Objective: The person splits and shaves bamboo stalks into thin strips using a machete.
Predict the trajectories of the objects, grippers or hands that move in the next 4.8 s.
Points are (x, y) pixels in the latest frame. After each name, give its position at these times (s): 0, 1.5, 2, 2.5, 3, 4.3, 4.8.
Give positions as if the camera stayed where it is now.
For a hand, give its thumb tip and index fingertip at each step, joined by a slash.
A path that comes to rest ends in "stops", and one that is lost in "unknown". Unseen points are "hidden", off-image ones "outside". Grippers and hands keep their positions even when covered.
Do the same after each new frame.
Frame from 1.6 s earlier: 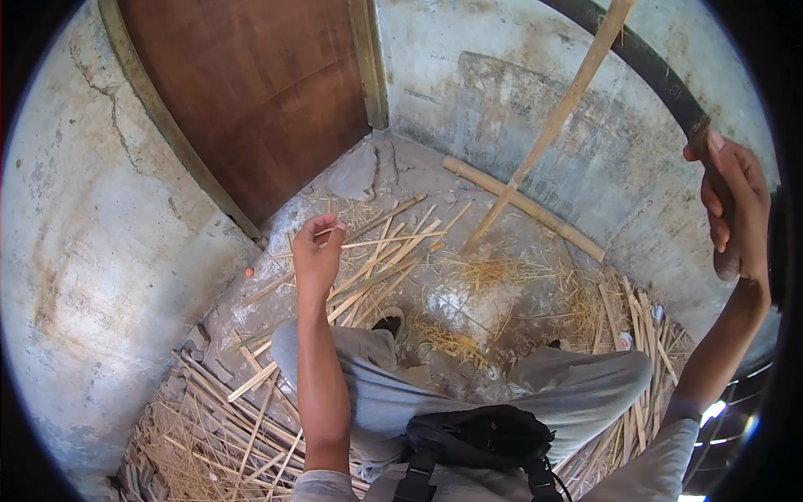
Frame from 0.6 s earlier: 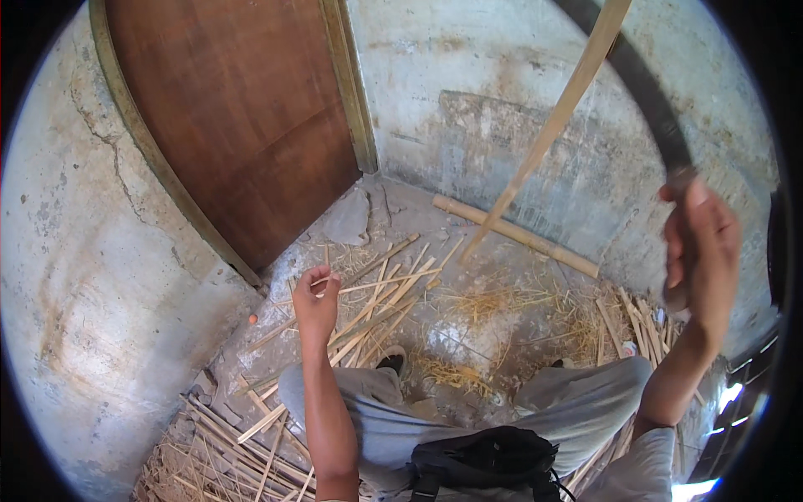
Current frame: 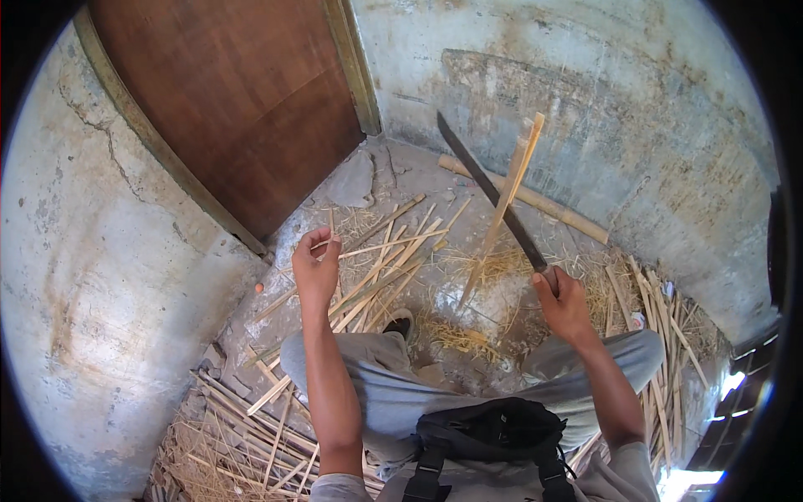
machete: (512, 220) (609, 109) (517, 249) (498, 257) (568, 158) (511, 238) (513, 227)
long thick bamboo strip: (498, 213) (540, 113) (527, 226) (497, 223) (556, 135) (508, 174) (481, 180)
thin bamboo strip: hidden hidden hidden hidden hidden (534, 148) (497, 153)
right hand: (537, 277)/(551, 293) (629, 196)/(615, 215) (529, 301)/(536, 313) (523, 305)/(533, 319) (600, 254)/(595, 273) (543, 270)/(560, 286) (541, 241)/(562, 258)

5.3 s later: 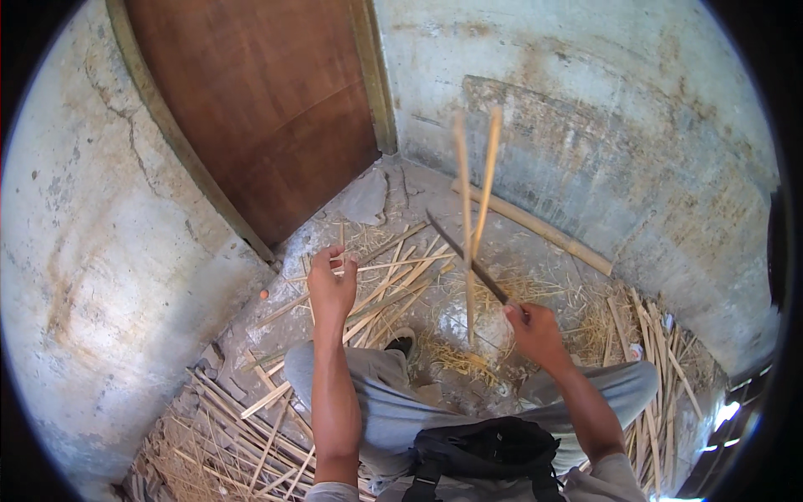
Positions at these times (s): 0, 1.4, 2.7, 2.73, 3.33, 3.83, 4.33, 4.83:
machete: (483, 276) (485, 302) (491, 308) (490, 308) (493, 299) (477, 327) (480, 323) (482, 347)
long thick bamboo strip: (467, 238) (459, 236) (486, 237) (485, 237) (486, 239) (475, 249) (469, 244) (475, 249)
thin bamboo strip: (483, 207) (484, 216) (546, 229) (546, 229) (517, 212) (527, 220) (528, 224) (514, 215)
left hand: (351, 260)/(339, 249) (492, 191)/(462, 171) (501, 168)/(500, 194) (500, 168)/(499, 194) (500, 170)/(497, 203) (483, 168)/(483, 194) (477, 170)/(478, 197) (483, 168)/(484, 195)
right hand: (511, 307)/(523, 320) (495, 317)/(507, 326) (485, 325)/(492, 337) (486, 325)/(492, 337) (487, 314)/(492, 333) (477, 346)/(484, 361) (470, 341)/(481, 353) (485, 382)/(488, 384)

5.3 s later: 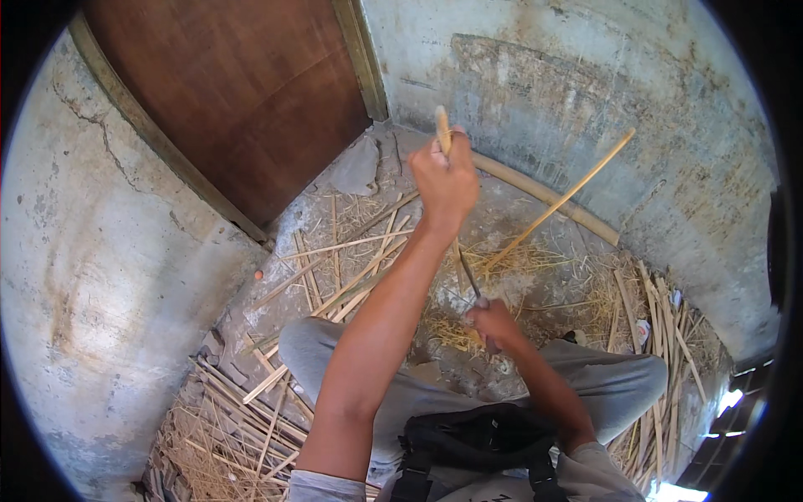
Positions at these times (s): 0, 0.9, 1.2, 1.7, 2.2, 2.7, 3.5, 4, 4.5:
machete: (474, 287) (481, 320) (508, 302) (616, 203) (633, 219) (638, 233) (625, 239) (612, 247) (586, 258)
long thick bamboo strip: (453, 226) (446, 229) (364, 240) (399, 222) (460, 221) (488, 223) (467, 220) (460, 218) (387, 237)
thin bamboo strip: (550, 211) (581, 292) (567, 308) stops
left hand: (455, 129)/(458, 161) (435, 142)/(437, 170) (276, 175)/(279, 204) (195, 247)/(208, 268) (239, 230)/(244, 252) (266, 213)/(265, 235) (272, 205)/(270, 212) (273, 202)/(265, 187) (188, 155)/(218, 202)
right hand: (469, 315)/(474, 320) (485, 354)/(488, 357) (497, 327)/(499, 332) (581, 232)/(583, 236) (602, 216)/(592, 217) (616, 218)/(610, 220) (611, 227)/(610, 227) (607, 231)/(606, 232) (556, 265)/(554, 270)

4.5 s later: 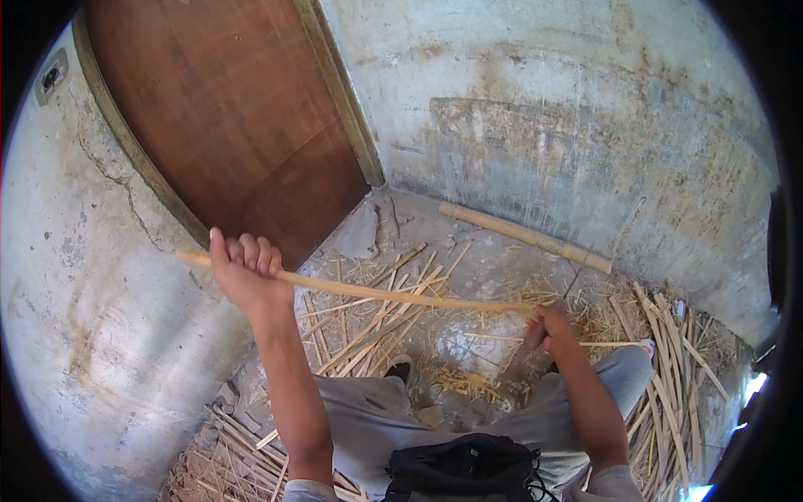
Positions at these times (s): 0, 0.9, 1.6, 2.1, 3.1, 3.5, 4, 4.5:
machete: (567, 291) (451, 321) (450, 337) (440, 335) (450, 344) (461, 356) (464, 360) (468, 364)
long thick bamboo strip: (370, 292) (420, 273) (409, 285) (384, 287) (394, 287) (406, 288) (401, 289) (407, 289)
left hand: (212, 230)/(236, 266) (400, 209)/(411, 242) (386, 215)/(400, 244) (345, 226)/(362, 248) (364, 223)/(380, 251) (383, 219)/(396, 246) (372, 220)/(385, 249) (388, 220)/(399, 245)
right hand: (538, 303)/(539, 307) (466, 347)/(464, 365) (457, 355)/(460, 379) (454, 361)/(463, 380) (464, 378)/(474, 387) (474, 383)/(485, 398) (479, 389)/(486, 406) (476, 385)/(481, 396)

